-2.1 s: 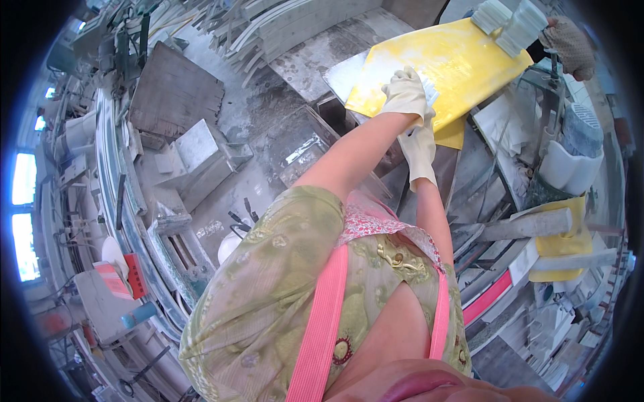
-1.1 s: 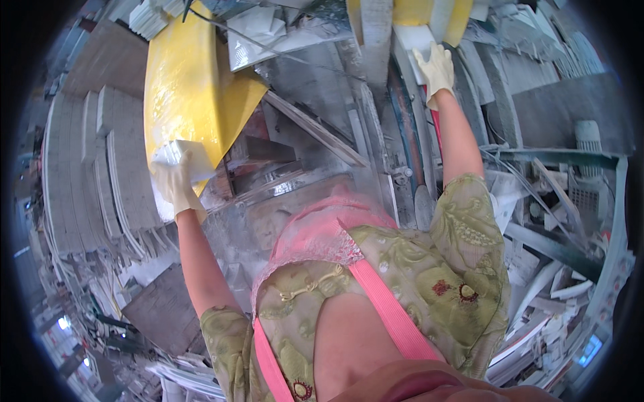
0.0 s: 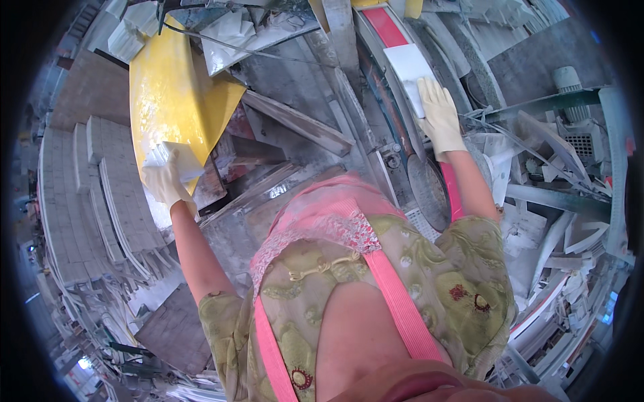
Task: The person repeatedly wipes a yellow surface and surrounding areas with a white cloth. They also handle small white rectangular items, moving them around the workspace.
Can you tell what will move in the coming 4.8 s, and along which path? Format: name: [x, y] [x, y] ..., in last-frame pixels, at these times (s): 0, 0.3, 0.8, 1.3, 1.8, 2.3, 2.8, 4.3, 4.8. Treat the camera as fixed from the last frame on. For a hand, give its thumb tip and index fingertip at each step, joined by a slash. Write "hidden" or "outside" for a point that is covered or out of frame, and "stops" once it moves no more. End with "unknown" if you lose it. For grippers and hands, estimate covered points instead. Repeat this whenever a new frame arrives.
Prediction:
stack of white marble tiles: [175, 164] [176, 164] [176, 161] [177, 157] [175, 155] [177, 157] [181, 158] [171, 169] [144, 184]
white square marble tile: [419, 90] [421, 88] [403, 65] [336, 46] [170, 153] [172, 159] hidden hidden hidden
left hand: [176, 150]/[159, 162] [177, 149]/[162, 161] [180, 151]/[148, 164] [181, 139]/[158, 160] [181, 141]/[158, 160] [179, 146]/[156, 162] [181, 143]/[159, 163] [150, 182]/[170, 167] [132, 188]/[148, 166]
right hand: [422, 113]/[422, 81] [419, 94]/[428, 73] [411, 69]/[405, 46] [346, 30]/[352, 29] [183, 154]/[196, 143] [201, 170]/[188, 136] [202, 172]/[194, 136] [166, 153]/[179, 141] [134, 174]/[150, 153]

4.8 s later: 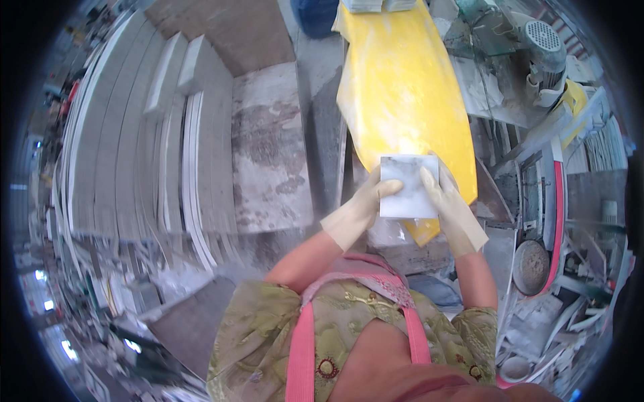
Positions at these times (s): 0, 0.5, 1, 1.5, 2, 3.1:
stack of white marble tiles: [409, 186] [309, 57] outside outside outside hidden
left hand: [400, 182]/[403, 163] [291, 50]/[304, 49] outside outside outside outside
right hand: [423, 171]/[424, 154] [398, 113]/[413, 96] stops

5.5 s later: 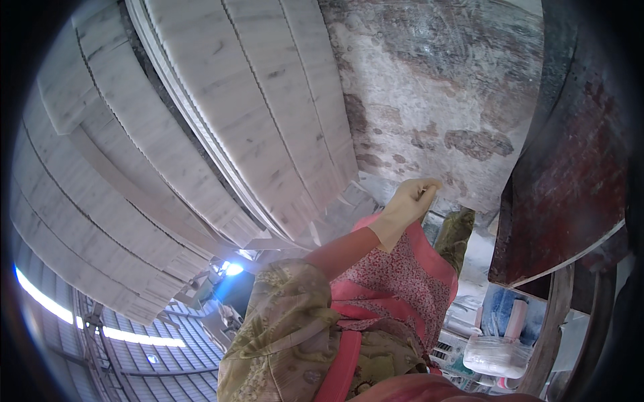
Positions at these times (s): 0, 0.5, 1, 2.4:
left hand: [434, 190]/[440, 189] [435, 195]/[441, 192] [416, 248]/[421, 233] [416, 381]/[432, 374]

